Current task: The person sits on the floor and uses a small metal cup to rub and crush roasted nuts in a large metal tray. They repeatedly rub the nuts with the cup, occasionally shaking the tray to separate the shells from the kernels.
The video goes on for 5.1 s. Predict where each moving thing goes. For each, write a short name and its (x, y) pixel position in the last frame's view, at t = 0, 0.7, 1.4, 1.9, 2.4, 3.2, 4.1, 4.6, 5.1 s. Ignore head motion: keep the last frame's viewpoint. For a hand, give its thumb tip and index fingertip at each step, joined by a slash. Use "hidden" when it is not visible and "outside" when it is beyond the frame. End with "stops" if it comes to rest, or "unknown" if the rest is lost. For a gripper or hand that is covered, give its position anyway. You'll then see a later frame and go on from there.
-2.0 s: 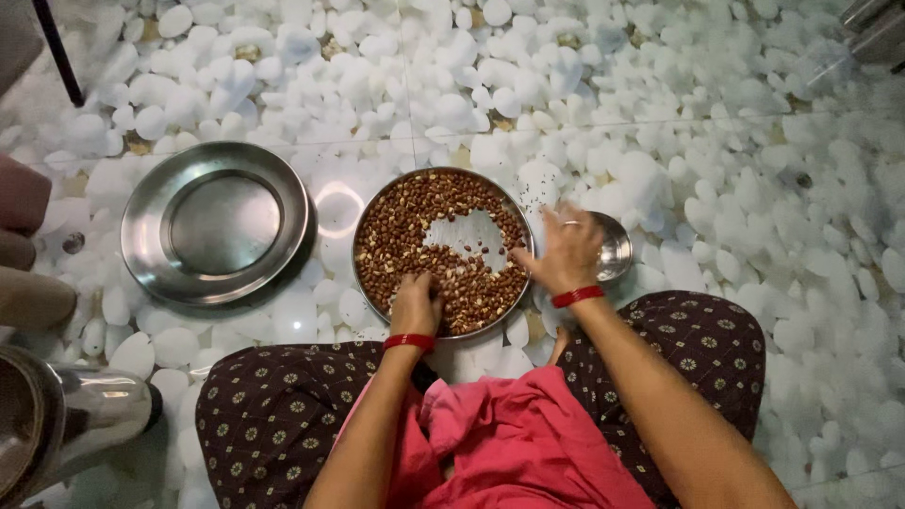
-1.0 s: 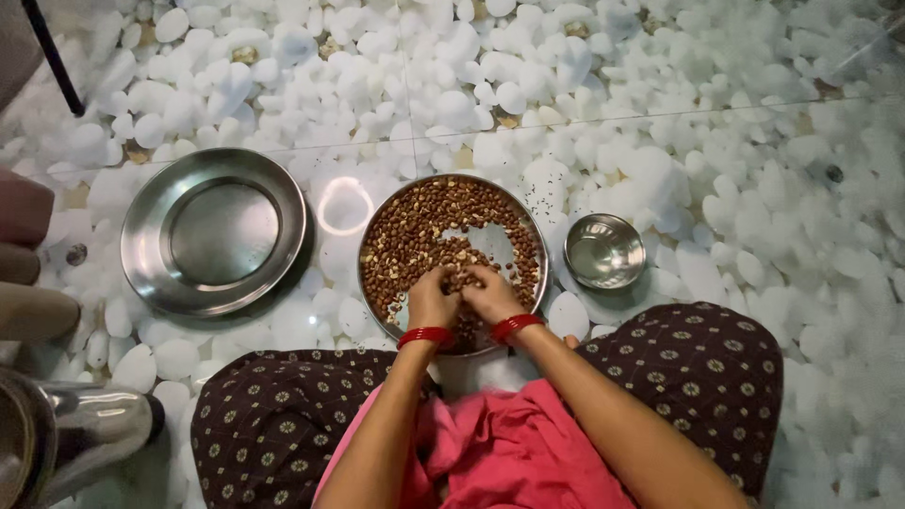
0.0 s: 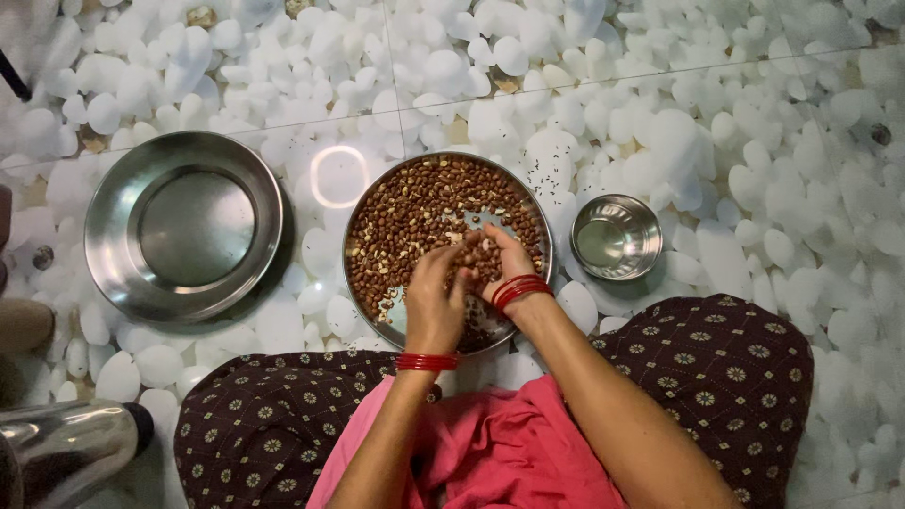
left hand: (462, 269)/(456, 247) (444, 235)/(410, 206) (484, 242)/(478, 220) (451, 197)/(455, 226) (463, 233)/(463, 229) (438, 230)/(457, 225) (387, 271)/(374, 251) (428, 251)/(412, 208) (444, 212)/(440, 191)
right hand: (486, 227)/(479, 239) (462, 232)/(461, 231) (489, 229)/(461, 227) (474, 241)/(460, 238) (470, 236)/(456, 237) (476, 221)/(468, 237) (486, 223)/(486, 211) (473, 225)/(476, 205) (450, 201)/(448, 190)

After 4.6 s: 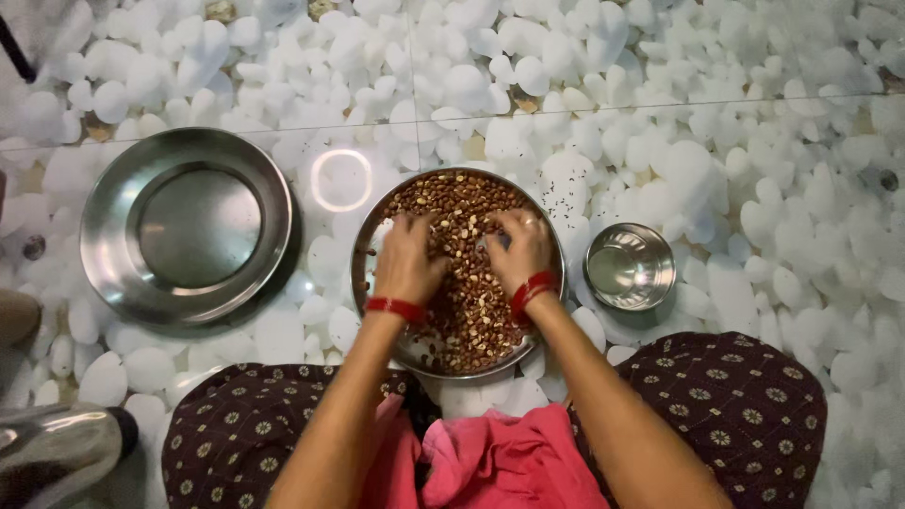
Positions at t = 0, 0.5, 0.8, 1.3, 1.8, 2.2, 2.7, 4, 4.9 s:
pile of roasted peanuts: (461, 260) (464, 263) (460, 270) (465, 275) (461, 280) (464, 278) (470, 284) (473, 271) (466, 271)
left hand: (442, 264)/(428, 220) (459, 225)/(455, 203) (493, 242)/(465, 219) (525, 249)/(505, 210) (573, 270)/(555, 221) (531, 233)/(532, 209) (466, 208)/(446, 185) (514, 239)/(509, 232) (553, 261)/(520, 217)
right hand: (488, 240)/(492, 219) (465, 214)/(463, 201) (481, 225)/(463, 213) (516, 239)/(486, 232) (527, 254)/(503, 222) (523, 226)/(497, 223) (512, 217)/(499, 212) (504, 238)/(469, 242) (522, 251)/(495, 228)

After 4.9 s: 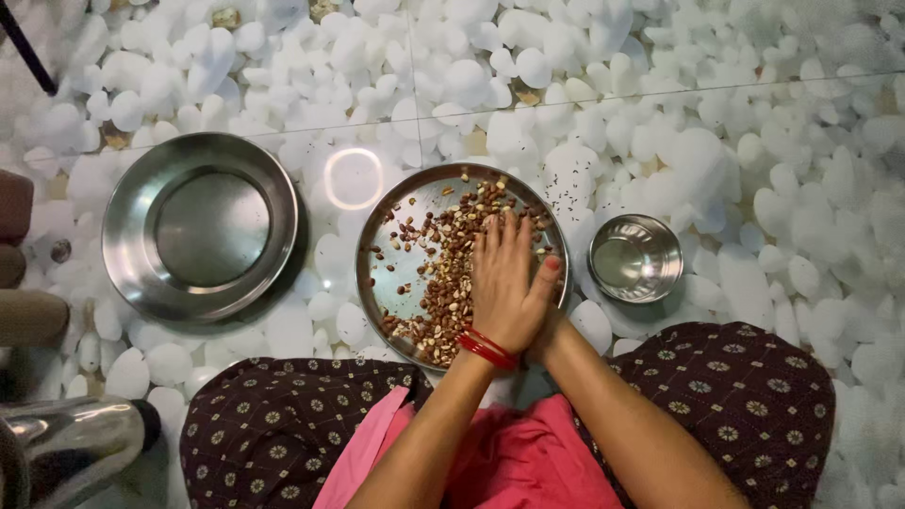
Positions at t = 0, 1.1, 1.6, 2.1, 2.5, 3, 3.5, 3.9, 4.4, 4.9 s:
round steel tray with upright rim: (462, 267) (462, 267) (462, 267) (459, 266) (438, 269) (456, 284) (460, 292) (458, 294) (451, 281) (453, 282)
pile of roasted peanuts: (470, 271) (475, 268) (478, 260) (469, 265) (440, 265) (445, 253) (454, 257) (452, 257) (450, 272) (456, 290)
left hand: (553, 260)/(522, 217) (455, 329)/(442, 283) (466, 261)/(461, 237) (392, 312)/(369, 314) (352, 290)/(359, 299) (343, 292)/(364, 295) (337, 287)/(362, 289) (336, 286)/(364, 293) (321, 267)/(350, 277) (326, 258)/(352, 275)
right hand: (526, 251)/(500, 228) (492, 334)/(497, 273) (493, 259)/(477, 238) (552, 238)/(565, 213) (552, 249)/(560, 240) (574, 234)/(567, 232) (566, 236)/(554, 233) (572, 232)/(551, 237) (579, 223)/(560, 227) (575, 224)/(557, 240)

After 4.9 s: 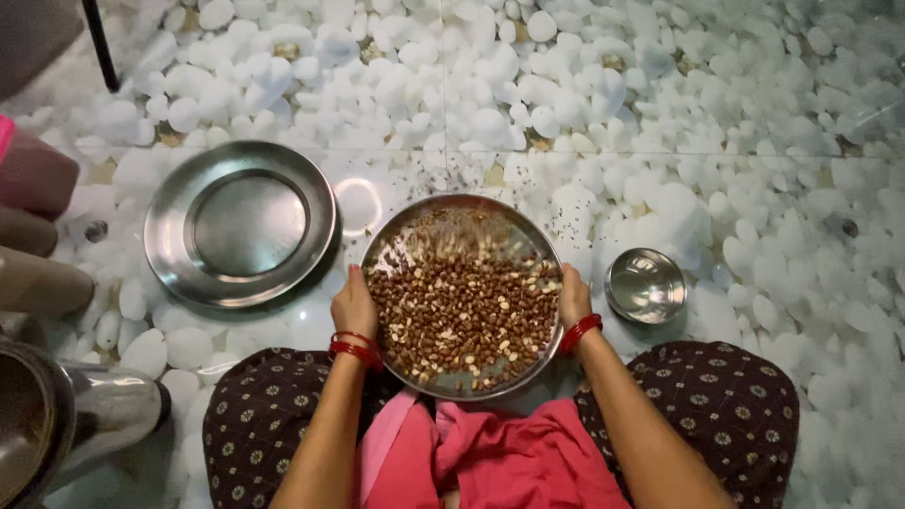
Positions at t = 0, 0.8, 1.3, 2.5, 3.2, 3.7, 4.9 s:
round steel tray with upright rim: (462, 297) (475, 259) (474, 262) (478, 242) (469, 278) (469, 251) (498, 288)
pile of roasted peanuts: (462, 307) (471, 285) (471, 286) (474, 276) (469, 307) (480, 269) (514, 288)
left hand: (353, 263)/(369, 284) (344, 245)/(361, 278) (348, 238)/(369, 268) (347, 235)/(368, 259) (357, 245)/(370, 274) (376, 281)/(389, 289) (422, 243)/(405, 233)
right hand: (569, 259)/(551, 274) (603, 271)/(604, 256) (606, 257)/(570, 261) (612, 248)/(593, 239) (584, 251)/(558, 267) (551, 286)/(530, 283) (614, 296)/(578, 288)

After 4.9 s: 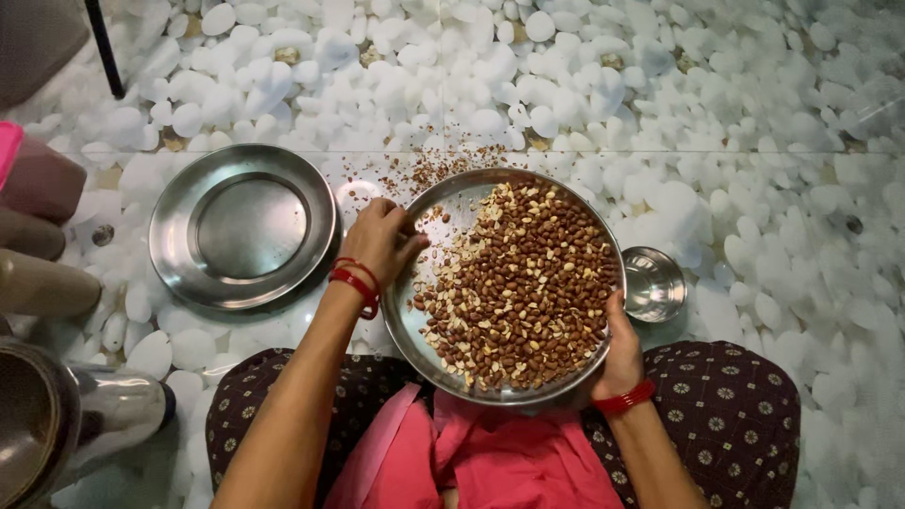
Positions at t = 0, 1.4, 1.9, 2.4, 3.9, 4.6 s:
round steel tray with upright rim: (502, 286) (512, 288) (513, 279) (510, 278) (483, 310) (474, 322)
pile of roasted peanuts: (518, 286) (527, 288) (528, 282) (527, 281) (478, 282) (479, 296)
left hand: (426, 242)/(409, 232) (469, 192)/(436, 174) (449, 211)/(413, 181) (395, 168)/(381, 148) (356, 290)/(391, 294) (347, 289)/(377, 289)
right hand: (618, 292)/(582, 285) (626, 297)/(589, 294) (627, 296)/(593, 286) (625, 297)/(591, 291) (599, 267)/(574, 279) (594, 286)/(575, 290)

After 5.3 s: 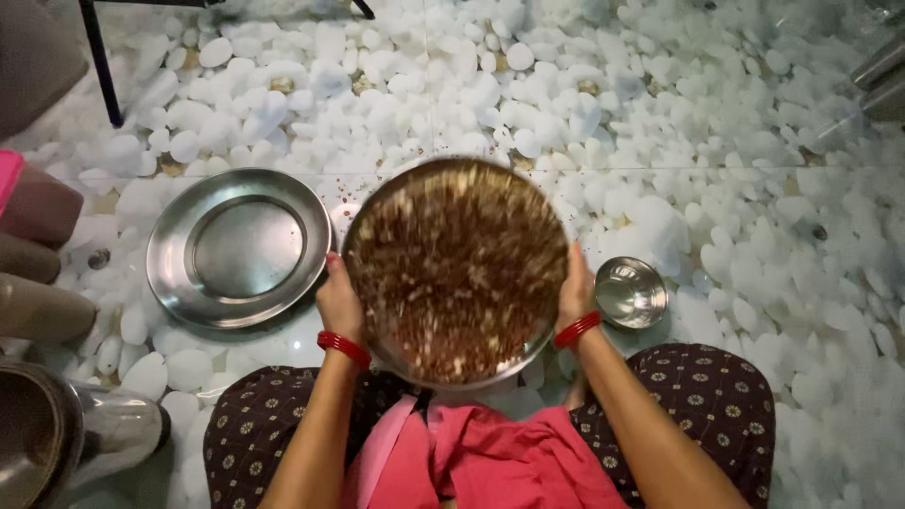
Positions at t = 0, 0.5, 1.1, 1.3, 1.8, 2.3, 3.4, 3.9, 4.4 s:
round steel tray with upright rim: (455, 273) (464, 241) (461, 264) (459, 296) (461, 296) (460, 277) (473, 308) (470, 298) (465, 284)
pile of roasted peanuts: (457, 271) (464, 245) (463, 264) (461, 311) (461, 312) (461, 307) (474, 334) (470, 325) (464, 310)
left hand: (328, 248)/(352, 267) (326, 241)/(344, 281) (343, 231)/(362, 262) (355, 252)/(367, 284) (353, 250)/(367, 281) (351, 239)/(365, 277) (371, 299)/(374, 308) (465, 399)/(449, 404) (489, 436)/(460, 434)
right hand: (586, 247)/(569, 245) (589, 234)/(581, 235) (583, 245)/(561, 252) (565, 273)/(539, 281) (564, 264)/(546, 271) (574, 258)/(554, 266) (574, 269)/(567, 290) (561, 273)/(556, 289) (549, 279)/(558, 284)

